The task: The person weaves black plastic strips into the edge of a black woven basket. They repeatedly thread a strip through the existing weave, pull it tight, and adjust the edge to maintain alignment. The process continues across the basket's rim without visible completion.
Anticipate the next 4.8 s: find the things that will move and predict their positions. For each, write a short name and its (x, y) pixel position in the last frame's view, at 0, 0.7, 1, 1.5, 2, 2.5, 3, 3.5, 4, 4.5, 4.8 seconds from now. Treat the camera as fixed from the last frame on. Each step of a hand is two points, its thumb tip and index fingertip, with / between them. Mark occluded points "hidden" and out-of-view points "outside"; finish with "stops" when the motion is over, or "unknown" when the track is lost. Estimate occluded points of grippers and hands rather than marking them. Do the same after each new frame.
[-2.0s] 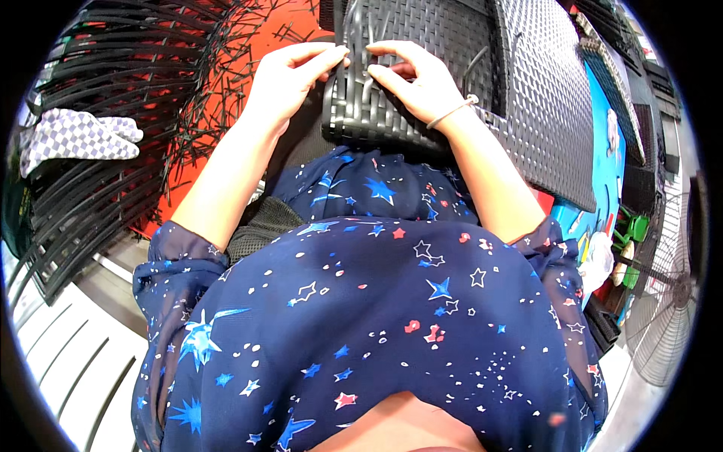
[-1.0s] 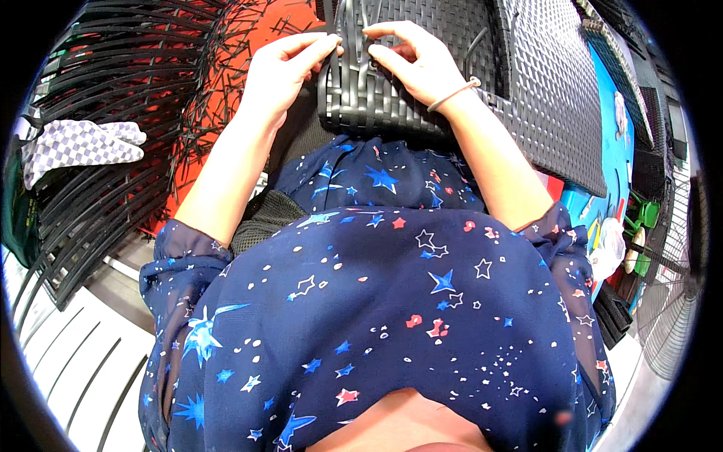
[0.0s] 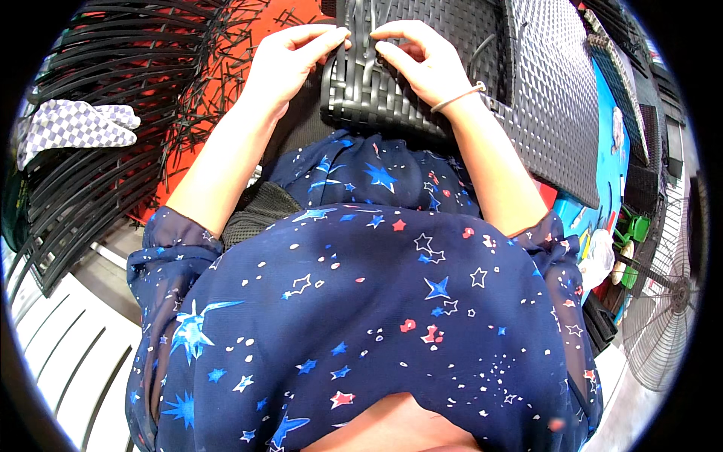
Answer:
black plastic weaving strip: (356, 34) (357, 34) (358, 41) (350, 55) (350, 55) (350, 55) (350, 55) (348, 51) (351, 52) (352, 89) (353, 91)
left hand: (340, 36)/(344, 34) (340, 36)/(345, 34) (341, 36)/(346, 34) (302, 92)/(311, 98) (326, 139)/(340, 135) (331, 153)/(342, 115) (359, 170)/(342, 117) (336, 128)/(333, 106) (342, 138)/(332, 93) (345, 123)/(346, 107) (338, 117)/(338, 98)
right hand: (378, 50)/(376, 38) (380, 49)/(376, 38) (384, 87)/(386, 73) (387, 129)/(378, 64) (386, 122)/(379, 60) (386, 124)/(380, 61) (381, 122)/(379, 63) (370, 106)/(368, 52) (373, 101)/(373, 47) (376, 102)/(376, 47) (372, 106)/(378, 47)

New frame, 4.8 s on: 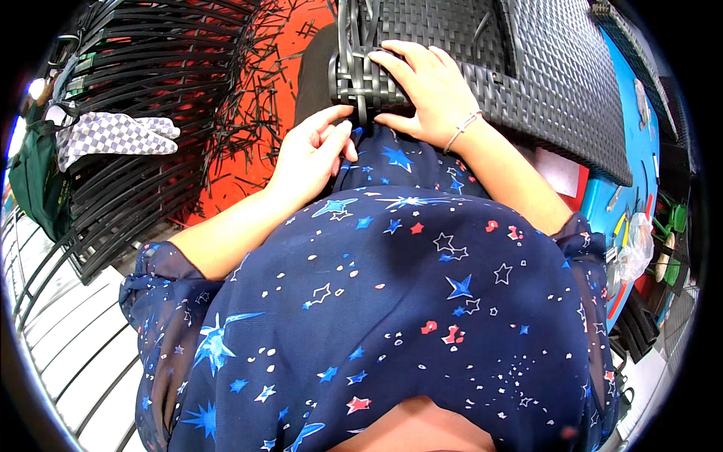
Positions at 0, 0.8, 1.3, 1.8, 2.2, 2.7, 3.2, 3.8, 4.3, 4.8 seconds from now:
black woven basket: (488, 62) (488, 57) (487, 57) (484, 44) (471, 40) (464, 42) (456, 44) (459, 53) (456, 42) (457, 32)
black plastic weaving strip: (360, 102) (363, 102) (366, 110) (364, 96) (347, 122) (344, 129) (321, 134) (334, 131) (333, 116) (358, 141)
left hand: (350, 129)/(350, 110) (356, 127)/(358, 106) (367, 155)/(367, 142) (361, 105)/(368, 109) (363, 159)/(370, 174) (361, 172)/(372, 177) (336, 181)/(348, 183) (342, 121)/(353, 169) (347, 120)/(358, 164) (357, 139)/(365, 159)
right hand: (384, 114)/(377, 54) (373, 119)/(378, 52) (374, 110)/(381, 53) (377, 102)/(385, 50) (383, 77)/(371, 49) (374, 60)/(366, 45) (378, 78)/(357, 62) (374, 104)/(354, 87) (371, 95)/(360, 85) (369, 68)/(373, 62)

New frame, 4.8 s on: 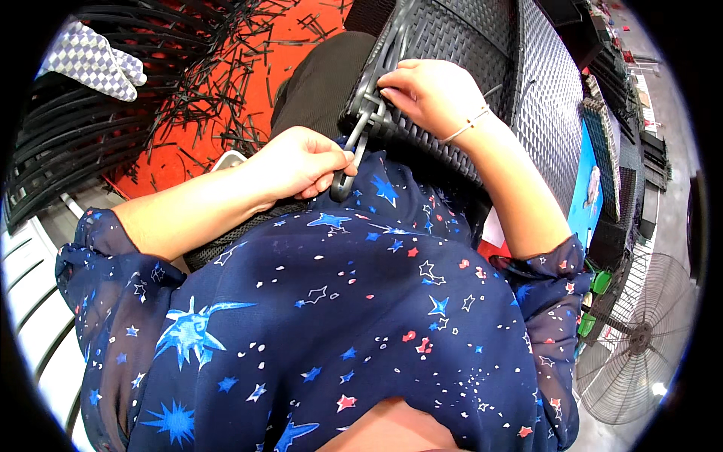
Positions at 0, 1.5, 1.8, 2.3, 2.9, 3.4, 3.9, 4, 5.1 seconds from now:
black woven basket: (480, 96) (474, 99) (479, 101) (482, 103) (483, 113) (481, 118) (481, 112) (480, 115) (480, 121)
black plastic weaving strip: (351, 158) (358, 164) (381, 92) (426, 43) (408, 49) (397, 46) (397, 45) (403, 44) (379, 69)
left hand: (352, 156)/(351, 178) (357, 163)/(347, 190) (363, 137)/(360, 160) (348, 137)/(356, 133) (333, 118)/(339, 120) (335, 119)/(339, 122) (381, 55)/(374, 40) (385, 58)/(377, 53) (332, 143)/(342, 125)
right hand: (388, 93)/(390, 88) (383, 90)/(390, 93) (414, 39)/(419, 39) outside (391, 52)/(392, 66) (386, 62)/(389, 64) (390, 59)/(394, 64) (392, 61)/(394, 64) (393, 53)/(396, 62)

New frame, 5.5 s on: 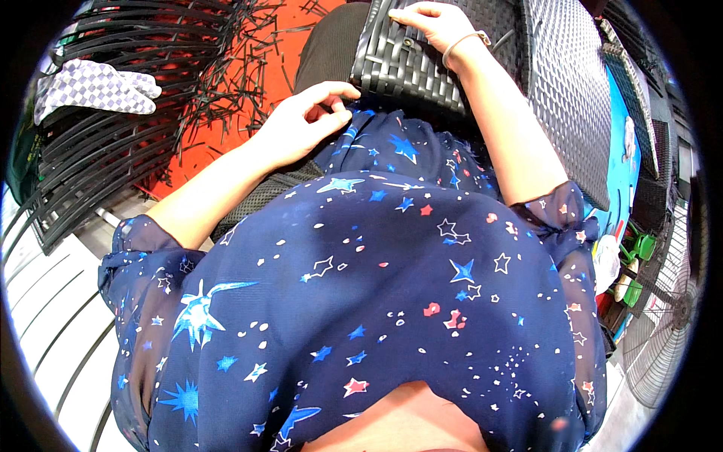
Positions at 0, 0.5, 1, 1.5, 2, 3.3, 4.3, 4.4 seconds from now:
black woven basket: (495, 66) (497, 64) (492, 66) (491, 75) (492, 72) (481, 53) (471, 35) (471, 34)
black plastic weaving strip: (375, 40) (368, 92) (346, 97) (275, 94) (354, 91) (328, 126) (347, 141) (348, 140)
left hand: (347, 120)/(355, 99) (358, 124)/(362, 112) (328, 100)/(339, 129) (227, 52)/(298, 82) (349, 96)/(326, 152) (350, 98)/(349, 132) (370, 91)/(378, 97) (369, 92)/(377, 98)
right hand: (392, 15)/(397, 24) (394, 19)/(398, 21) (383, 20)/(390, 24) (382, 22)/(391, 24) (396, 43)/(390, 25) (383, 71)/(381, 63) (389, 75)/(382, 63) (388, 75)/(382, 64)

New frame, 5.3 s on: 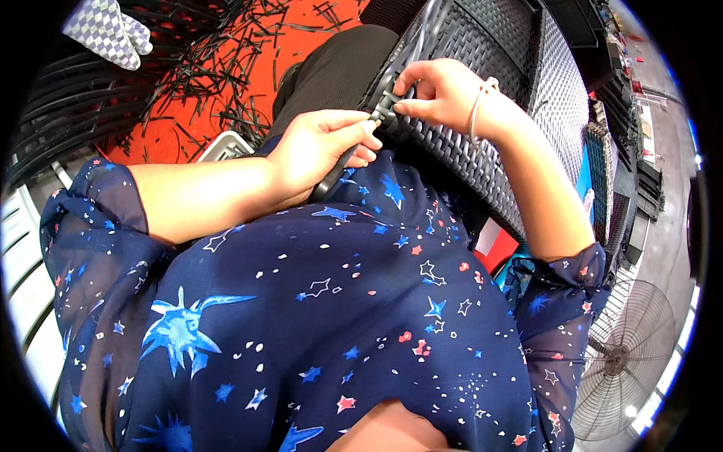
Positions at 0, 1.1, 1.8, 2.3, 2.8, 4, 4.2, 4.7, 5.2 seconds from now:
black woven basket: (497, 104) (502, 100) (509, 108) (502, 123) (502, 129) (503, 125) (503, 122) (505, 110) (502, 108)
black plastic weaving strip: (337, 172) (354, 153) (372, 143) (381, 114) (357, 134) (362, 143) (354, 146) (375, 151) (387, 162)
black plastic cross strip: hidden hidden hidden hidden (401, 69) (397, 74) (396, 73) (405, 80) (405, 85)
left hand: (373, 124)/(380, 125) (389, 110)/(378, 136) (384, 96)/(364, 106) (405, 36)/(406, 35) (386, 73)/(380, 75) (385, 89)/(369, 86) (388, 96)/(369, 93) (385, 116)/(395, 85) (385, 124)/(393, 93)
right hand: (401, 108)/(403, 100) (394, 97)/(397, 100) (404, 84)/(416, 70) (412, 92)/(416, 72) (407, 86)/(410, 68) (410, 80)/(416, 77) (412, 81)/(414, 75) (413, 89)/(413, 89) (412, 94)/(426, 99)

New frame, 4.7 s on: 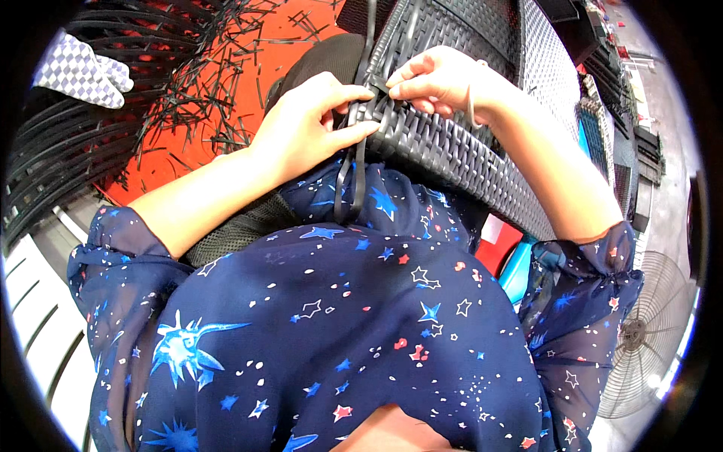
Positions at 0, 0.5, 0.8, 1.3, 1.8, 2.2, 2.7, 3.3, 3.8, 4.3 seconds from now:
black woven basket: (486, 104) (482, 103) (488, 102) (487, 97) (486, 105) (488, 116) (487, 135) (486, 141) (496, 123) (511, 104)
black plastic weaving strip: (360, 164) (373, 173) (372, 178) (367, 174) (362, 179) (350, 163) (300, 161) (282, 148) (302, 157) (318, 162)
black plastic cross strip: (381, 88) (382, 92) (389, 90) (390, 87) (462, 82) (472, 123) (458, 124) (456, 114) (350, 97) (390, 90)
left hand: (365, 127)/(371, 96) (366, 136)/(370, 104) (370, 144)/(379, 103) (367, 141)/(380, 100) (372, 137)/(365, 100) (368, 107)/(350, 94) (335, 101)/(299, 89) (319, 92)/(300, 81) (329, 105)/(329, 86) (361, 117)/(374, 103)
right hand: (390, 97)/(391, 95) (390, 102)/(405, 104) (399, 96)/(404, 100) (405, 89)/(410, 97) (413, 115)/(406, 99) (414, 130)/(409, 114) (386, 137)/(383, 122) (380, 120)/(377, 111) (356, 121)/(371, 96) (403, 93)/(406, 81)

